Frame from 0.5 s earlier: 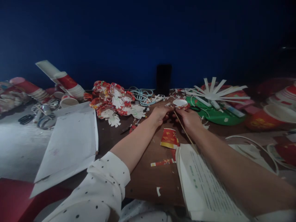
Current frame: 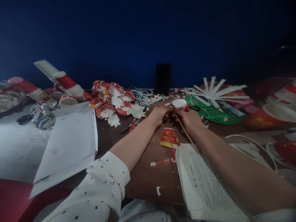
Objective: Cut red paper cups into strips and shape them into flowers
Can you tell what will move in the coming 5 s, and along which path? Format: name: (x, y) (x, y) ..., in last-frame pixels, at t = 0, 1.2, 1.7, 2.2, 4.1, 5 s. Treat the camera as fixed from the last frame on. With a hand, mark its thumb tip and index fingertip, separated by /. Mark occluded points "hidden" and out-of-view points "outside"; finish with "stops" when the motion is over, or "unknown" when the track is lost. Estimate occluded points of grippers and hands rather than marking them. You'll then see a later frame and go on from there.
paper cup cut into radiating strips: (179, 104) (177, 103) (177, 101) (183, 99) (190, 101) (192, 103)
right hand: (174, 109)/(175, 110) (174, 109)/(174, 107) (175, 106)/(176, 96) (183, 101)/(183, 99) (173, 111)/(173, 106) (178, 104)/(177, 107)

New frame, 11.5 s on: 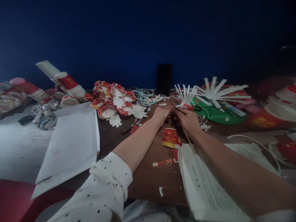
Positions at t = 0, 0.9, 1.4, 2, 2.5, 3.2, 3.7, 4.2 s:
paper cup cut into radiating strips: (186, 105) (184, 105) (184, 105) (185, 104) (184, 105) (181, 102) (182, 100) (181, 99)

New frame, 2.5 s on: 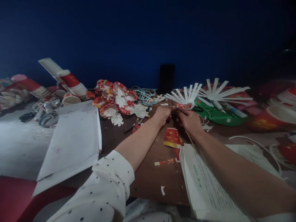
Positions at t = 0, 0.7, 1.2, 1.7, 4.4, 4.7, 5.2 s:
paper cup cut into radiating strips: (186, 105) (183, 103) (185, 100) (183, 100) (188, 107) (190, 106) (191, 105)

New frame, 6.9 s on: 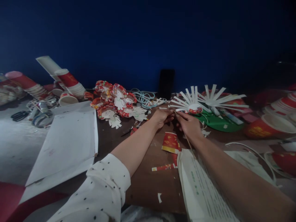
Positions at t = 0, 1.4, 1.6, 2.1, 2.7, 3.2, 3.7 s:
paper cup cut into radiating strips: (194, 109) (195, 109) (195, 107) (193, 109) (188, 101) (177, 106) (172, 104)

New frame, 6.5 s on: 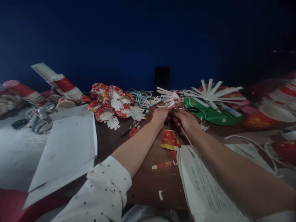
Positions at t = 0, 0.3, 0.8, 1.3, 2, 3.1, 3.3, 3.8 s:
paper cup cut into radiating strips: (176, 99) (175, 102) (171, 105) (173, 104) (176, 102) (172, 102) (174, 101) (177, 101)

